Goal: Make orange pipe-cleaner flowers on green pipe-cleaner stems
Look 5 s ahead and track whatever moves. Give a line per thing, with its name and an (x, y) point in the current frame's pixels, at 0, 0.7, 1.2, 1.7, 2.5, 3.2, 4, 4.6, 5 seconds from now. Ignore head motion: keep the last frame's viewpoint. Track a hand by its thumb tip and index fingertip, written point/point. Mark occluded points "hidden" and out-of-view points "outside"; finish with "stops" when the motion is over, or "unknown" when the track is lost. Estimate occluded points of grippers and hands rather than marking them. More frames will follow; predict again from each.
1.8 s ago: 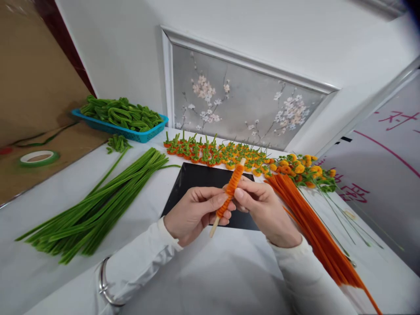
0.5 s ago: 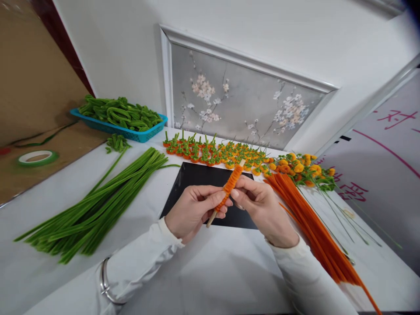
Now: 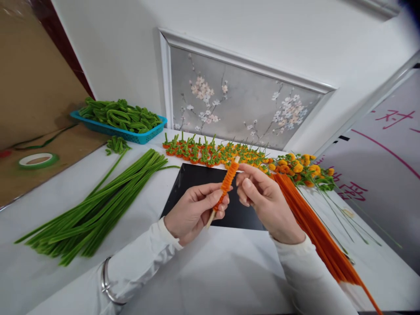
left hand: (227, 194)/(231, 193) (232, 200)/(232, 207) (231, 203)/(240, 198) (226, 200)/(235, 203) (223, 199)/(231, 206) (221, 198)/(226, 205) (224, 197)/(229, 198) (217, 194)/(220, 180) (217, 192)/(221, 179)
right hand: (243, 181)/(236, 169) (234, 188)/(234, 195) (238, 185)/(234, 187) (226, 195)/(230, 196) (227, 195)/(229, 196) (226, 196)/(227, 192) (244, 182)/(237, 180) (247, 188)/(242, 184) (246, 191)/(241, 189)

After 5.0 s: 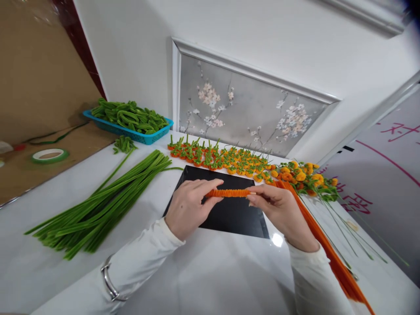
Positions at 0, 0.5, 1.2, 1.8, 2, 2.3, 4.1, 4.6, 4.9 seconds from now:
coiled orange pipe cleaner: (229, 193) (226, 196) (222, 199) (219, 203) (211, 199) (207, 195) (207, 201) (206, 192) (209, 194)
thin wooden stick: (230, 193) (227, 196) (224, 199) (224, 203) (227, 198) (251, 185) hidden (243, 187) (243, 187)
green pipe-cleaner stem: hidden hidden hidden hidden hidden hidden (250, 191) (270, 199) (270, 199)
left hand: (220, 196)/(224, 183) (218, 195)/(221, 195) (220, 204)/(218, 193) (222, 204)/(224, 207) (218, 200)/(219, 203) (216, 198)/(215, 196) (217, 203)/(219, 204) (216, 195)/(216, 196) (220, 196)/(218, 198)
right hand: (249, 196)/(244, 193) (245, 198)/(238, 198) (243, 199)/(237, 197) (230, 204)/(227, 204) (241, 198)/(237, 197) (270, 190)/(268, 191) (219, 190)/(210, 189) (255, 195)/(246, 192) (255, 196)/(245, 193)

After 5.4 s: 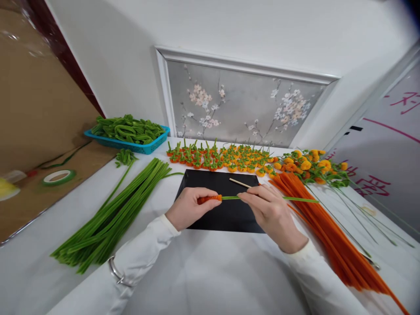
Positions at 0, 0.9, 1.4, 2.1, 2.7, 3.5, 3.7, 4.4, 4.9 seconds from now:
coiled orange pipe cleaner: (210, 199) (219, 201) stops
green pipe-cleaner stem: (266, 198) (255, 201) (254, 201) (252, 201) (248, 202) (247, 203) (247, 204) (247, 201) (247, 205)
left hand: (220, 202)/(221, 200) (222, 205)/(224, 199) (221, 201)/(223, 198) (222, 203)/(224, 201) (223, 202)/(224, 200) (222, 206)/(221, 202) (223, 205)/(220, 202) (224, 204)/(221, 202) (226, 211)/(226, 194)
right hand: (249, 198)/(238, 197) (241, 200)/(234, 201) (243, 201)/(236, 202) (244, 201)/(237, 202) (243, 202)/(236, 203) (244, 203)/(237, 204) (242, 204)/(235, 206) (249, 202)/(242, 200) (241, 206)/(235, 200)

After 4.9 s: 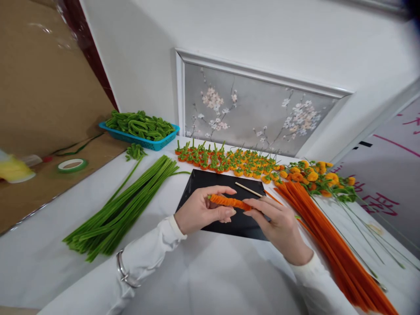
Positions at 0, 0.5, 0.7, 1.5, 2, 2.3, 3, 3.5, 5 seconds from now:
coiled orange pipe cleaner: (230, 202) (226, 216) (225, 220) (219, 224) (210, 206) (207, 203) (226, 204) (227, 196) (223, 188)
green pipe-cleaner stem: (256, 208) (256, 208) (246, 212) (236, 213) (232, 198) (227, 192) (239, 183) (238, 189) (240, 180)
left hand: (236, 213)/(235, 195) (234, 204)/(237, 210) (238, 205)/(237, 217) (237, 202)/(234, 221) (223, 193)/(226, 197) (218, 190)/(225, 187) (234, 214)/(238, 200) (233, 207)/(233, 205) (230, 198)/(229, 197)
right hand: (250, 209)/(244, 203) (249, 210)/(238, 209) (241, 213)/(233, 209) (239, 212)/(230, 216) (263, 205)/(249, 202) (259, 213)/(243, 214) (263, 211)/(251, 204) (255, 212)/(252, 217) (244, 214)/(233, 211)

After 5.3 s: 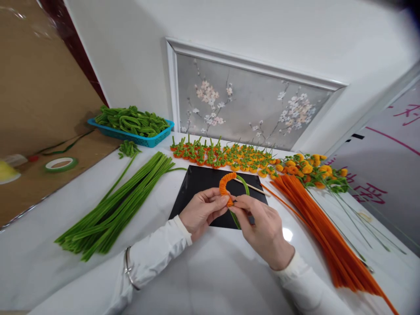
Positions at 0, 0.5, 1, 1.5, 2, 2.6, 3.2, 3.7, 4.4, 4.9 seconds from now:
coiled orange pipe cleaner: (223, 186) (222, 190) (222, 190) (225, 193) (226, 192) (231, 193) (226, 191) (224, 189) (227, 190) (223, 188)
green pipe-cleaner stem: (239, 178) (237, 180) (236, 180) (238, 185) (241, 184) (247, 187) (243, 184) (242, 182) (244, 181) (240, 181)
left hand: (231, 197)/(231, 193) (227, 194)/(223, 187) (224, 195)/(223, 183) (228, 198)/(226, 186) (227, 198)/(227, 185) (231, 205)/(233, 191) (228, 200)/(227, 186) (227, 197)/(224, 183) (225, 195)/(228, 182) (222, 191)/(223, 179)
right hand: (236, 209)/(233, 204) (237, 212)/(234, 206) (241, 209)/(239, 200) (238, 214)/(234, 212) (237, 214)/(234, 208) (240, 212)/(234, 204) (241, 213)/(235, 208) stops

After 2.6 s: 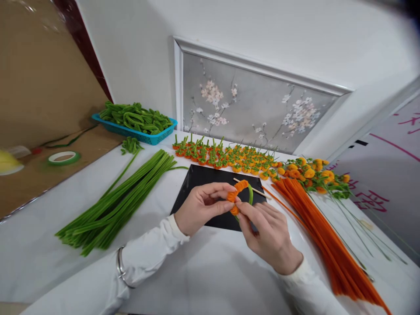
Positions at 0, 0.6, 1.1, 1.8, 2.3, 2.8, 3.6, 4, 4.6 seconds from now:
coiled orange pipe cleaner: (233, 193) (228, 191) (227, 189) (229, 190) (226, 188) (226, 189) (232, 193) (233, 195) (242, 218)
green pipe-cleaner stem: (249, 188) (246, 185) (245, 183) (247, 183) (243, 182) (244, 184) (249, 196) (251, 198) (234, 235)
left hand: (233, 205)/(235, 192) (231, 200)/(230, 186) (230, 198)/(227, 183) (227, 195)/(231, 182) (224, 191)/(226, 179) (225, 191)/(228, 179) (230, 195)/(235, 186) (233, 198)/(238, 195) (239, 209)/(238, 197)
right hand: (241, 214)/(236, 205) (243, 214)/(237, 209) (247, 214)/(235, 205) (244, 212)/(238, 202) (246, 213)/(235, 205) (242, 214)/(235, 203) (232, 220)/(223, 213) (231, 218)/(226, 209) (245, 206)/(234, 210)

